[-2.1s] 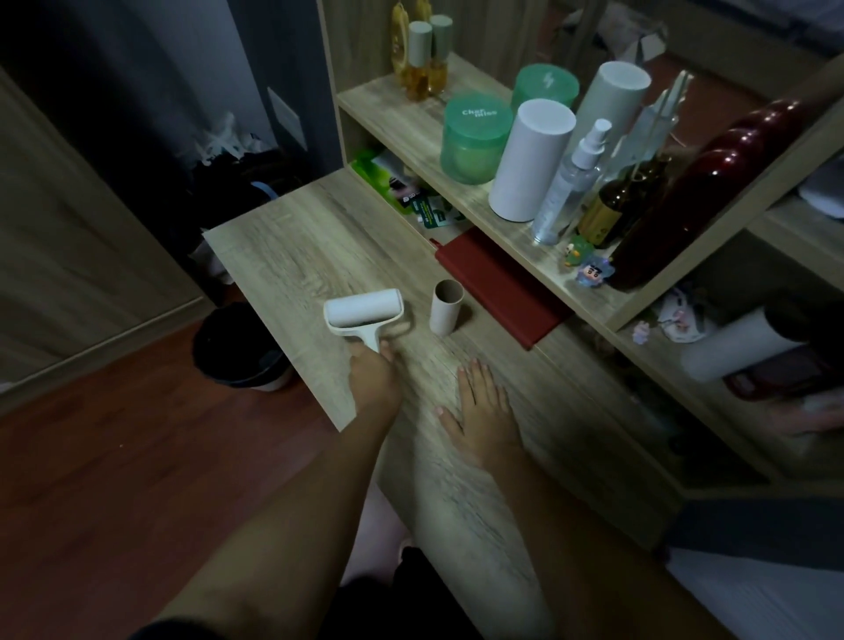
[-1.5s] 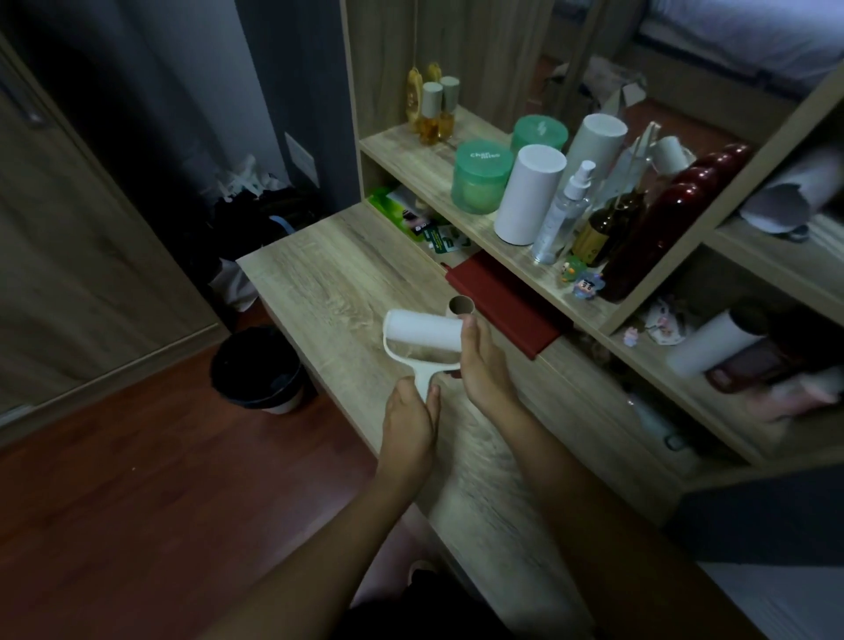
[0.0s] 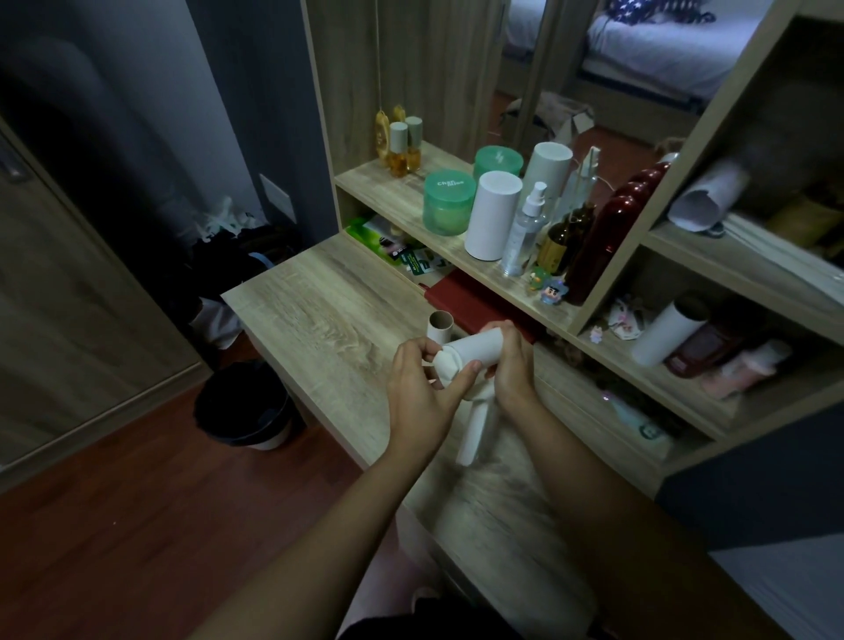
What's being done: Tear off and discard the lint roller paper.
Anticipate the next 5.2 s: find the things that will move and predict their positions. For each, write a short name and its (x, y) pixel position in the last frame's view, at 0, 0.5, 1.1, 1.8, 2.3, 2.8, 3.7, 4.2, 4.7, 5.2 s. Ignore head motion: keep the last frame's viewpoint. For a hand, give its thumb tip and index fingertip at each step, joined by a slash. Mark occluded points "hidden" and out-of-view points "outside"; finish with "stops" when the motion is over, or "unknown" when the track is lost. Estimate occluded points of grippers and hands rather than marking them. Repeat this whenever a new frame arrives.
white lint roller handle: (481, 395) (487, 391) (479, 395) (475, 387) (472, 387) (466, 377) (462, 379) (465, 381) (486, 384) (483, 431)
white lint paper roll: (472, 351) (473, 346) (469, 351) (468, 339) (461, 335) (434, 328) (426, 337) (423, 346) (416, 350) (406, 354)
left hand: (478, 363)/(444, 351) (472, 359)/(438, 350) (462, 360)/(436, 337) (456, 341)/(434, 319) (446, 332)/(421, 311) (407, 339)/(409, 331) (399, 350)/(403, 346) (397, 362)/(405, 361) (388, 368)/(396, 371) (380, 366)/(387, 367)
right hand: (502, 326)/(480, 336) (502, 323)/(483, 329) (496, 330)/(476, 336) (498, 322)/(477, 324) (497, 321)/(477, 322) (480, 313)/(459, 305) (467, 314)/(452, 299) (455, 314)/(440, 301) (483, 322)/(471, 303) (474, 380)/(471, 389)

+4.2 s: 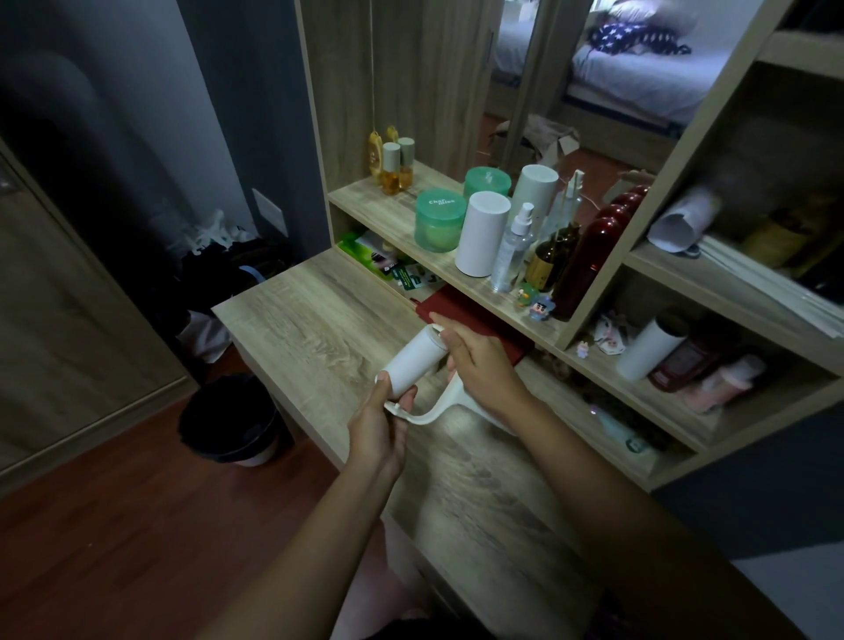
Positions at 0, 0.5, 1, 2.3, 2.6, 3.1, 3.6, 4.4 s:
white lint roller handle: (455, 395) (477, 397) (474, 443) stops
white lint paper roll: (414, 360) (407, 365) (397, 368) (396, 377) (370, 381) (364, 386) (415, 378) (431, 370)
round white end cap: hidden (426, 340) (421, 350) (437, 350) (423, 404) stops
left hand: (389, 376)/(396, 375) (380, 382)/(387, 385) (371, 380)/(378, 381) (368, 386)/(376, 387) (344, 391)/(352, 391) (341, 393)/(342, 391) (381, 386)/(388, 381) (400, 380)/(398, 371)
right hand: (446, 329)/(431, 316) (473, 337)/(461, 318) (464, 394)/(461, 403) (429, 368)/(433, 337) (423, 417)/(416, 388) (420, 403)/(418, 386) (434, 364)/(432, 342) (460, 352)/(445, 337)

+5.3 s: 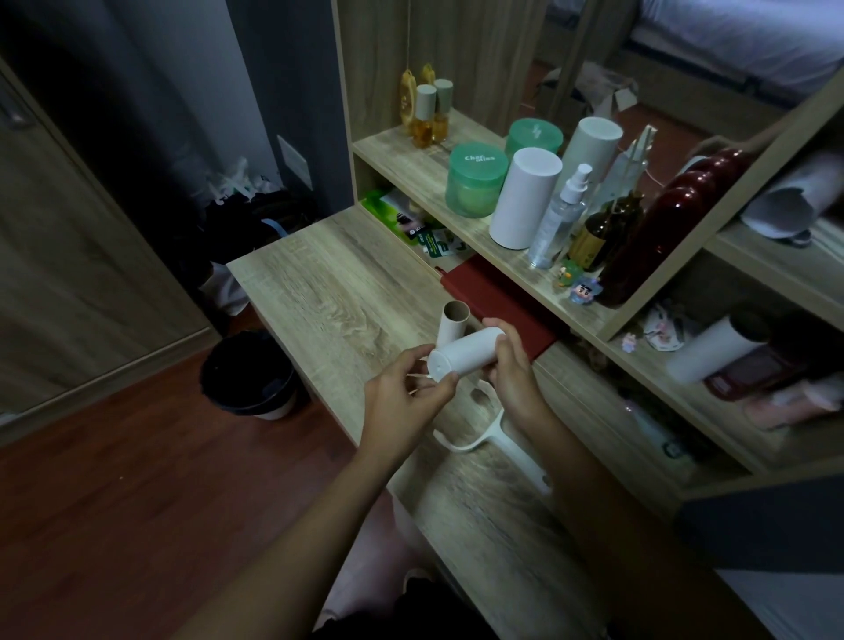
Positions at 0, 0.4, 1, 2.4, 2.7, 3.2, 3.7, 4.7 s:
white lint paper roll: (467, 352) (466, 353) (466, 341) (295, 287) (229, 357) (257, 375) (258, 386) (275, 385)
round white end cap: (437, 366) (436, 368) (410, 374) hidden (387, 398) stops
left hand: (453, 375)/(439, 345) (450, 378)/(440, 351) (423, 385)/(402, 359) (207, 337)/(200, 318) (159, 350)/(154, 338) (209, 365)/(193, 358) (204, 376)/(203, 371) (133, 282)/(140, 275)
right hand: (496, 336)/(479, 321) (497, 334)/(478, 321) (498, 324)/(481, 311) (305, 272)/(296, 257) (233, 327)/(239, 329) (259, 362)/(265, 361) (254, 375)/(272, 370) (165, 311)/(194, 297)

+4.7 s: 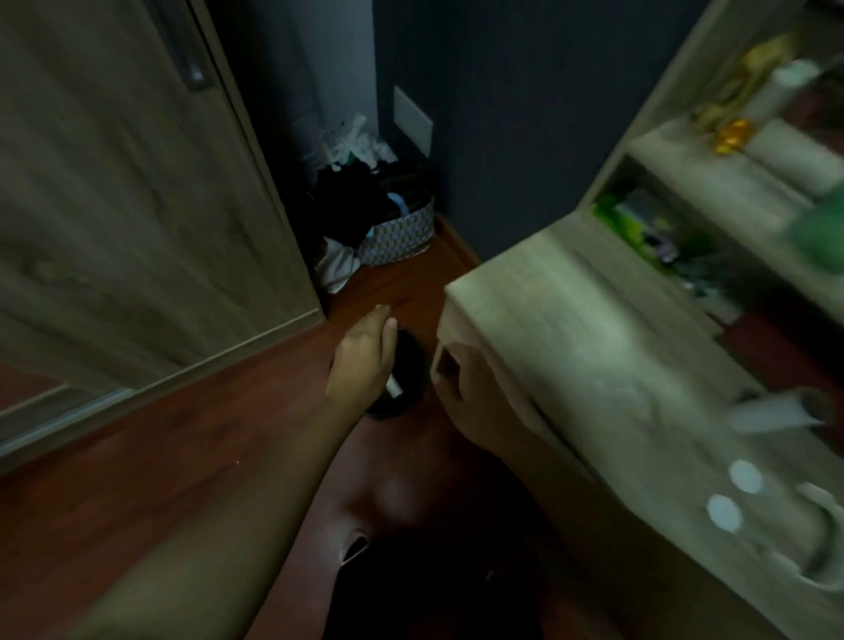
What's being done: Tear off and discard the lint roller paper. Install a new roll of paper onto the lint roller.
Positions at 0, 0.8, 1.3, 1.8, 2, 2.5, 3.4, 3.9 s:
white lint paper roll: (781, 410) (781, 410) (789, 412) outside outside outside (830, 424) (827, 418)
round white end cap: (745, 476) (745, 476) (745, 476) (745, 476) (745, 476) (741, 476) (843, 425) outside
round white end cap: (724, 513) (750, 522) (752, 488) outside outside (824, 403) (795, 413) (774, 405)
left hand: (391, 325)/(384, 310) (787, 538)/(735, 495) (789, 502)/(743, 476) outside outside outside/(826, 407) (822, 427)/(810, 420) (840, 428)/(814, 423)
right hand: (435, 369)/(450, 343) (813, 480)/(824, 441) (779, 435)/(780, 398) (834, 458)/(832, 407) (835, 456)/(832, 403) (758, 491)/(758, 421) outside outside/(833, 405)

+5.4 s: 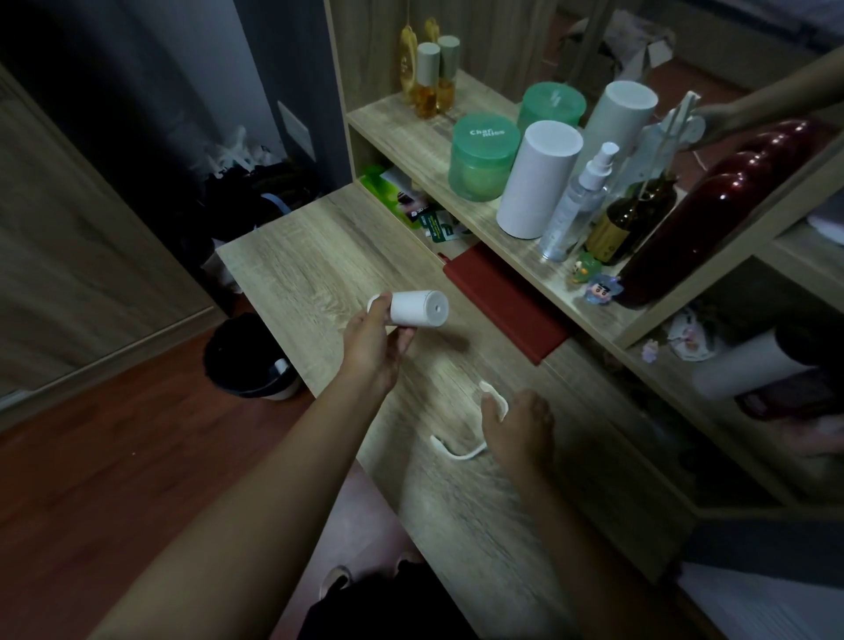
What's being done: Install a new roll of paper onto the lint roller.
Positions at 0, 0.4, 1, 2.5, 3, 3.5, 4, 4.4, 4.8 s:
white lint roller handle: (485, 443) (481, 443) (479, 386) (474, 385) (458, 383) (455, 378) (458, 379) (457, 391) (448, 406)
white lint paper roll: (410, 309) (415, 306) (415, 356) (421, 364) (408, 348) (409, 341) (414, 340) (414, 345) (410, 349)
round white end cap: (437, 309) (442, 309) (426, 393) (431, 406) hidden hidden hidden hidden hidden
left hand: (391, 292)/(390, 299) (395, 290)/(391, 296) (408, 335)/(409, 320) (418, 343)/(413, 324) (431, 357)/(399, 308) (433, 350)/(399, 300) (442, 359)/(416, 304) (445, 367)/(418, 307) (439, 377)/(416, 309)
right hand: (489, 398)/(518, 402) (498, 400)/(508, 404) (475, 322)/(467, 341) (466, 315)/(461, 334) (455, 304)/(453, 322) (454, 299)/(450, 318) (464, 303)/(455, 315) (468, 309)/(456, 323) (458, 307)/(445, 324)

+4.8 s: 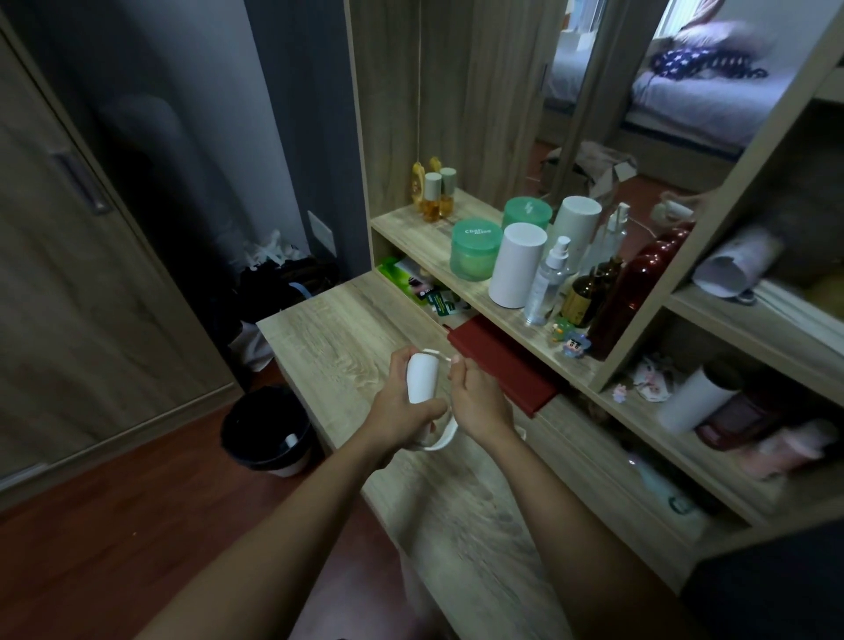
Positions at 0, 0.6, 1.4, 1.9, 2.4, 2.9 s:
white lint roller handle: (452, 422) (438, 397) (434, 416) (467, 406) (473, 417) (439, 399)
white lint paper roll: (422, 384) (411, 353) (425, 367) (453, 353) (470, 366) (423, 353)
left hand: (445, 405)/(426, 354) (422, 380)/(417, 323) (424, 394)/(443, 330) (459, 380)/(436, 336) (463, 397)/(463, 362) (383, 344)/(385, 311)
right hand: (459, 353)/(449, 371) (453, 387)/(435, 388) (436, 427)/(430, 439) (459, 422)/(446, 430) (471, 436)/(454, 440) (436, 410)/(425, 426)

